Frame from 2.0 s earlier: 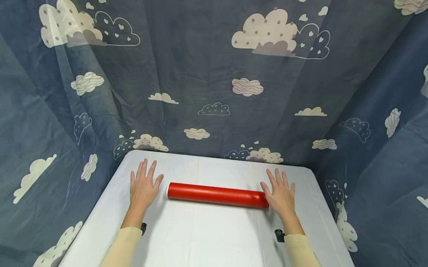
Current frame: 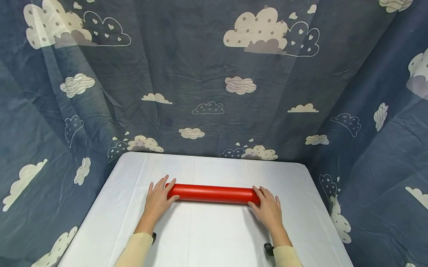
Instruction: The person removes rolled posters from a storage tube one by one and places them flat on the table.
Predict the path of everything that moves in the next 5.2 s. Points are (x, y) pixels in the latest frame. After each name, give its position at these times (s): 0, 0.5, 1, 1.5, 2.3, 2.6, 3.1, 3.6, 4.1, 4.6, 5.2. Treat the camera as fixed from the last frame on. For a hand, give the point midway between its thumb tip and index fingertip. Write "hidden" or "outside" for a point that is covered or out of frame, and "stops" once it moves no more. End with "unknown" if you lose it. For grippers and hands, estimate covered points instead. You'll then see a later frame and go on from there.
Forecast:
left hand: (184, 187) (183, 190) (183, 191) (183, 192) (183, 195) stops
right hand: (257, 194) (257, 196) (258, 193) (257, 189) (256, 186) (255, 185) (254, 183) (254, 183) (252, 181) (243, 177) (229, 178)

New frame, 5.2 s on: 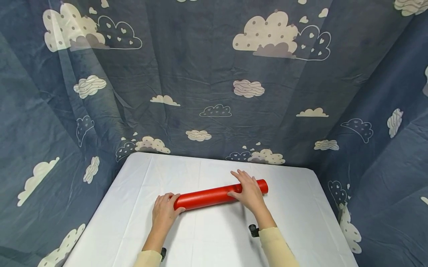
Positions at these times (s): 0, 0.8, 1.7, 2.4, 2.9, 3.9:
right hand: (236, 182) (220, 185) (205, 190) (194, 197) (192, 199) (191, 200)

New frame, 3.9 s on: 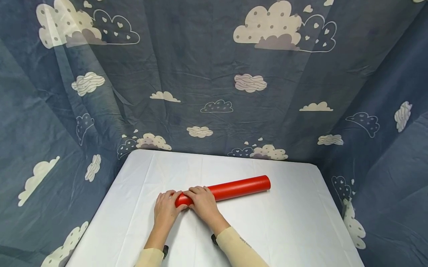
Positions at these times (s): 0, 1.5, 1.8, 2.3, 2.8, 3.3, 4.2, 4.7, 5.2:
left hand: (190, 198) (180, 196) (180, 197) stops

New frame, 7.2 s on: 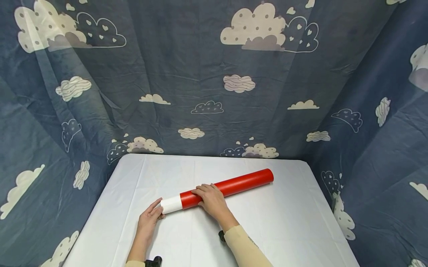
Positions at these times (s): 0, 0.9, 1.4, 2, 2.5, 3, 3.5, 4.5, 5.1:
red storage tube: (229, 187) (231, 186) (233, 185) (236, 185) (239, 184) (240, 183) (242, 182) (245, 180) (249, 180)
white rolled poster: (171, 204) (172, 204) (173, 203) (175, 203) (177, 202) (178, 202) (179, 202) (180, 201) (183, 201)
right hand: (202, 196) (205, 194) (207, 194) (211, 193) (213, 192) (215, 191) (217, 190) (221, 189) (225, 188)

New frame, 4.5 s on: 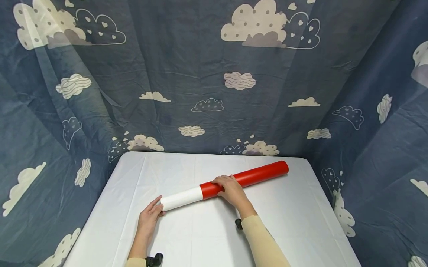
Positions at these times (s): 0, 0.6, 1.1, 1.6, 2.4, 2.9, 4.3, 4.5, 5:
red storage tube: (245, 178) (249, 177) (251, 177) (253, 176) (256, 175) (257, 175) (259, 175) (260, 175) (263, 174)
white rolled poster: (181, 199) (184, 198) (184, 197) (186, 197) (187, 197) (188, 197) stops
right hand: (221, 186) (225, 185) (226, 185) (228, 184) (231, 183) (233, 183) (235, 183) (236, 183) (239, 182)

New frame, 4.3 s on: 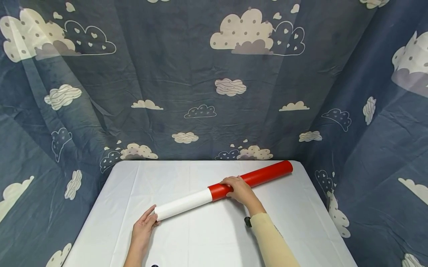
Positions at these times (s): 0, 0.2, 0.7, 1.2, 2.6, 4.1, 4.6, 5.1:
white rolled poster: (184, 204) (184, 204) (186, 203) (187, 203) (184, 204) (179, 206) stops
left hand: (163, 208) (163, 208) (164, 208) (163, 208) (156, 211) (144, 215) (141, 216) (139, 216)

